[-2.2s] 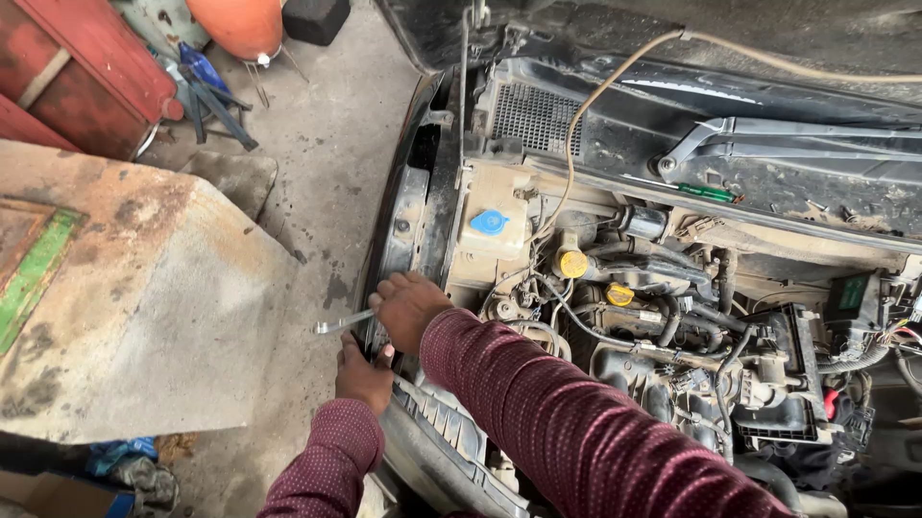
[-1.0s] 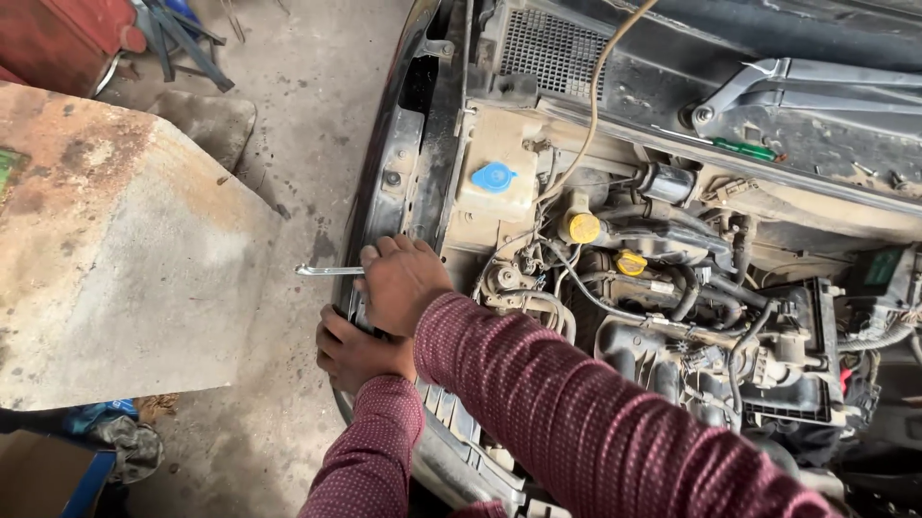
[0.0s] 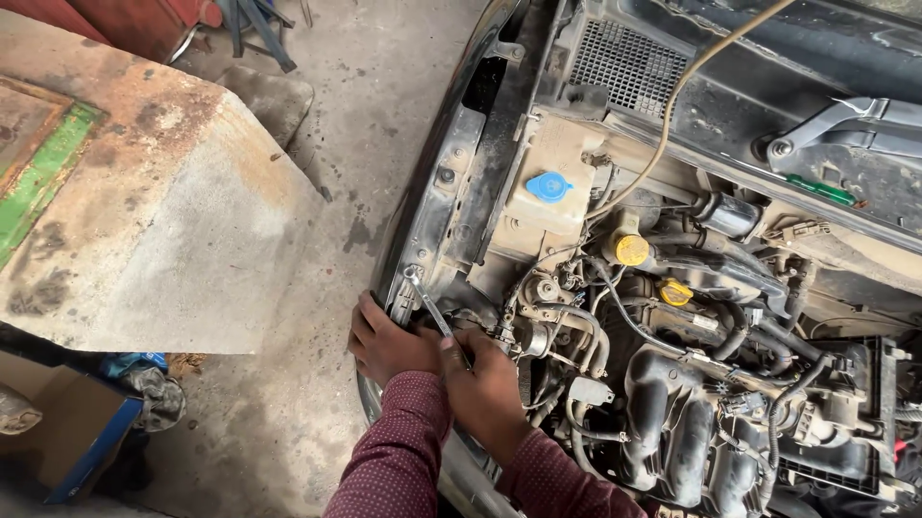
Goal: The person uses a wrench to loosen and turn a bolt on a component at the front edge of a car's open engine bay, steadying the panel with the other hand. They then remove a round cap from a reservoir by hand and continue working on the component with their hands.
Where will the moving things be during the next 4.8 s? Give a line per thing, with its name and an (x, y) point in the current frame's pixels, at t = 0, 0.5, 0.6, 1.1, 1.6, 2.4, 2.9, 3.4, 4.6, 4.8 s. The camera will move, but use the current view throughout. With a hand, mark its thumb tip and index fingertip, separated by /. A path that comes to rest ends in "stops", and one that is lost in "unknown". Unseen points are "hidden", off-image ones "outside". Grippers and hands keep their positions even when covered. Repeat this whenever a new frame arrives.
silver ring wrench: (442, 325) (441, 327) (438, 334) (440, 321) (463, 243) (436, 270) (425, 270) (428, 283) (435, 343) (444, 312)
left hand: (420, 329)/(360, 293) (416, 322)/(361, 294) (420, 320)/(362, 294) (419, 331)/(361, 293) (418, 329)/(360, 293) (426, 322)/(367, 293) (425, 323)/(365, 293) (436, 315)/(367, 295) (425, 324)/(366, 294) (418, 333)/(361, 297)
right hand: (450, 337)/(448, 338) (441, 341)/(437, 373) (441, 339)/(435, 383) (442, 331)/(444, 376) (475, 255)/(483, 226) (414, 287)/(434, 269) (416, 276)/(421, 263) (411, 303)/(422, 280) (429, 320)/(429, 322) (448, 314)/(448, 330)

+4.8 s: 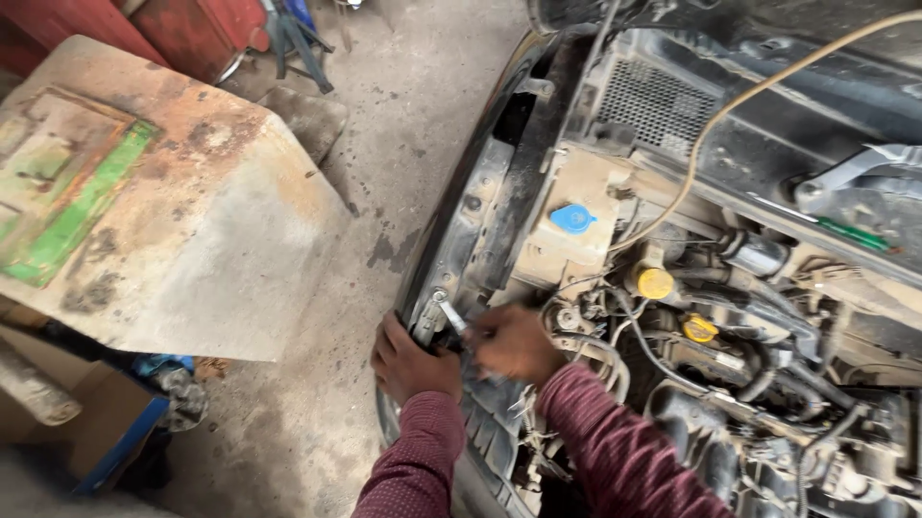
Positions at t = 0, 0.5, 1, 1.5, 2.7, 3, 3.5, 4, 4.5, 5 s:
silver ring wrench: (467, 332) (481, 270) (457, 365) (482, 279) (449, 310) (449, 300) stops
left hand: (439, 352)/(386, 313) (438, 349)/(388, 310) (447, 335)/(390, 310) (437, 350)/(388, 310) (446, 337)/(391, 315) (454, 335)/(388, 312) (449, 345)/(389, 311) (458, 338)/(388, 313) (451, 347)/(387, 312) (455, 336)/(392, 314)
right hand: (471, 335)/(469, 350) (486, 270)/(496, 274) (444, 339)/(456, 353) (484, 289)/(480, 281) (438, 313)/(435, 290) (440, 303)/(448, 293) (446, 304)/(442, 284) (446, 308)/(451, 298) (453, 308)/(451, 292) (445, 308)/(454, 299)

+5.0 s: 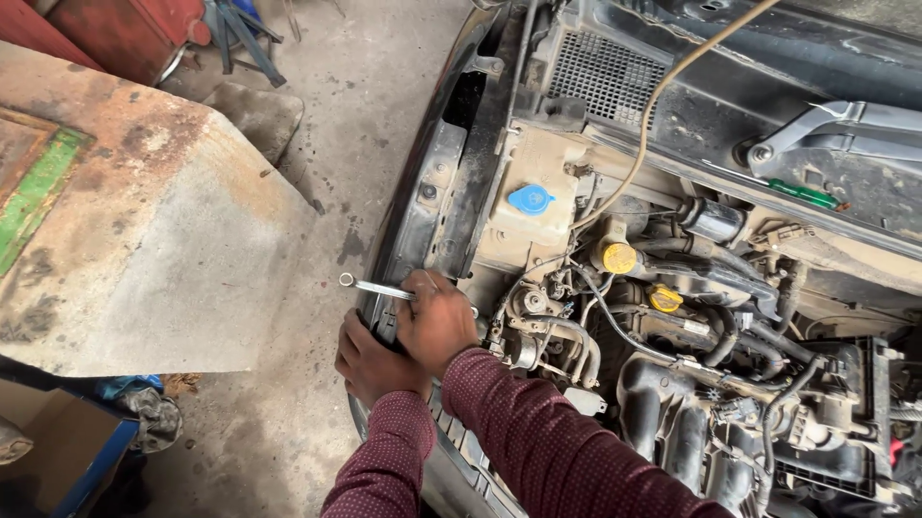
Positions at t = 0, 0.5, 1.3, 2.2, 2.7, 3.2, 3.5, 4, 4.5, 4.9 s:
silver ring wrench: (408, 295) (403, 286) (434, 322) (410, 358) (467, 259) (412, 362) (420, 356) (436, 316) (436, 317) (422, 358)
left hand: (417, 328)/(350, 312) (410, 342)/(347, 310) (405, 341)/(345, 309) (416, 328)/(349, 308) (400, 343)/(347, 306) (421, 320)/(350, 307) (418, 310)/(350, 306) (405, 344)/(347, 308) (399, 344)/(345, 310) (405, 331)/(349, 309)
right hand: (402, 301)/(412, 291) (403, 292)/(407, 281) (431, 331)/(434, 319) (406, 327)/(407, 338) (468, 276)/(453, 257) (411, 327)/(407, 346) (410, 327)/(409, 345) (424, 309)/(419, 313) (433, 314)/(440, 335) (411, 333)/(413, 355)

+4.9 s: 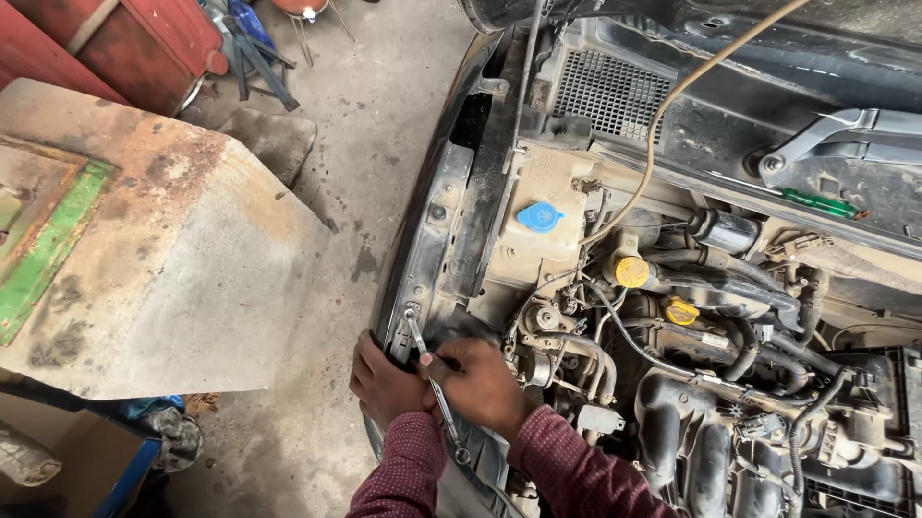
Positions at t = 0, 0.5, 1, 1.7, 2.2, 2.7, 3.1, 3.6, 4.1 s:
silver ring wrench: (435, 384) (448, 336) (437, 304) (407, 322) (412, 322) (417, 317) (408, 320) (416, 318) (409, 310)
left hand: (419, 354)/(364, 333) (415, 366)/(358, 334) (414, 362)/(363, 332) (433, 355)/(363, 341) (437, 357)/(364, 339) (420, 363)/(363, 338) (431, 354)/(361, 337) (433, 358)/(364, 336) (425, 366)/(364, 335)
right hand: (424, 359)/(427, 380) (461, 343)/(457, 344) (409, 312)/(440, 325) (414, 326)/(409, 313) (411, 328)/(415, 317) (411, 328)/(417, 316) (417, 325)/(418, 309) (406, 328)/(420, 313) (419, 316)/(423, 307)

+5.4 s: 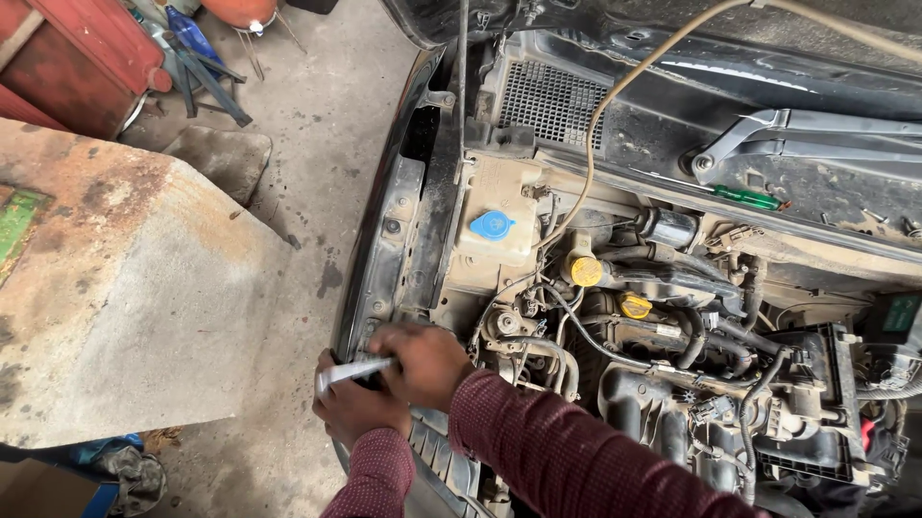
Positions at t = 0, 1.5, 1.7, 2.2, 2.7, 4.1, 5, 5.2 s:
silver ring wrench: (380, 364) (370, 337) (380, 332) (374, 332) (366, 337) (376, 337) stops
right hand: (386, 372)/(376, 359) (365, 344)/(371, 325) (360, 338)/(377, 326) (375, 344)/(370, 328) (371, 346)/(365, 329) (379, 342)/(370, 324) (375, 341)/(381, 329) (381, 340)/(382, 331)

